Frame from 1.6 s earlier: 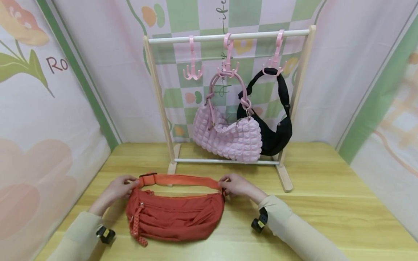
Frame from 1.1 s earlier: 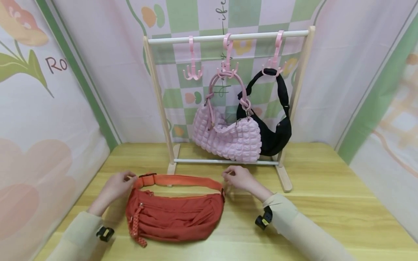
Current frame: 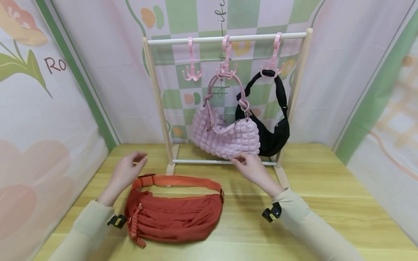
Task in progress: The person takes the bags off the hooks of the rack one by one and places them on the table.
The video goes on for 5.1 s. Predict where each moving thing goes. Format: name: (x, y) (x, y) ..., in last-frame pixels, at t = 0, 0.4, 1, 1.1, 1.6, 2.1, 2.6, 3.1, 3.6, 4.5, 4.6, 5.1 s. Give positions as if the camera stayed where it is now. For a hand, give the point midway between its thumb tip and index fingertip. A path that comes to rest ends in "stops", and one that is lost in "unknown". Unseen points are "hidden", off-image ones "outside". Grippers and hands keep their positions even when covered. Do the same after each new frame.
left hand: (156, 156) (164, 152) (170, 147) (171, 145) (176, 139) (182, 135) (188, 128) (191, 121) (192, 116) (196, 104) (196, 102) (197, 95)
right hand: (241, 160) (245, 156) (252, 148) (253, 146) (258, 139) (260, 133) (262, 128) (263, 122) (263, 116) (261, 109) stops

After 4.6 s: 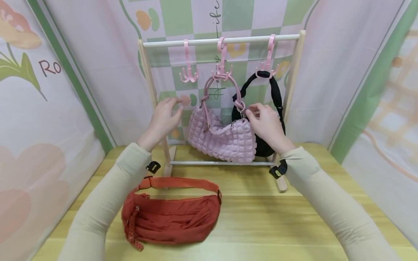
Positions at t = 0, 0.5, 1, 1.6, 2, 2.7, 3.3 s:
left hand: (192, 103) (193, 96) (195, 89) (201, 80) (206, 73) (213, 65) (217, 55)
right hand: (257, 109) (256, 106) (255, 102) (255, 98) (255, 95) (254, 93) (254, 90)

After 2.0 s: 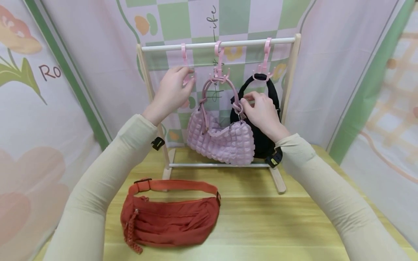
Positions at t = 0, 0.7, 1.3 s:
left hand: (204, 76) (210, 68) (214, 59)

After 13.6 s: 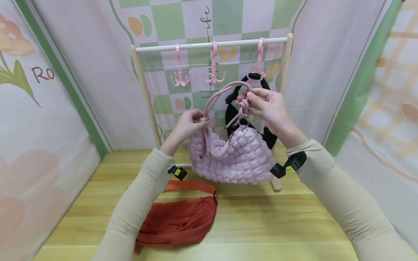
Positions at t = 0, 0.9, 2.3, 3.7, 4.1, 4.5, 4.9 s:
pink quilted handbag: (231, 159) (229, 161) (227, 169) (228, 172) (227, 172) stops
left hand: (217, 120) (215, 121) (214, 119) (205, 118) (203, 120) (201, 121) (200, 121)
right hand: (253, 93) (260, 97) (264, 111) (260, 123) (260, 128) stops

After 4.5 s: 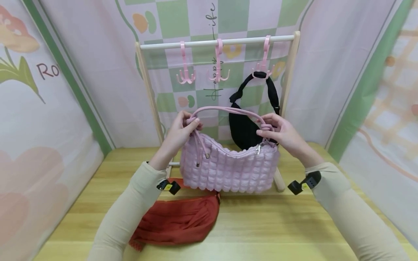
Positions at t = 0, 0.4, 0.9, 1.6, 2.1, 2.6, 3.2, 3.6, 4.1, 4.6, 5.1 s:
pink quilted handbag: (229, 170) (228, 169) (231, 169) (234, 169) (236, 169) (237, 170) (241, 172) (246, 174) (250, 175) (256, 184) (259, 195)
left hand: (205, 119) (204, 120) (205, 122) (207, 125) (212, 127) (213, 127) (214, 130) (218, 132) (221, 134) (225, 141) (227, 151)
right hand: (267, 128) (268, 128) (272, 127) (275, 130) (278, 131) (281, 130) (285, 132) (290, 133) (296, 133) (299, 137) (300, 146)

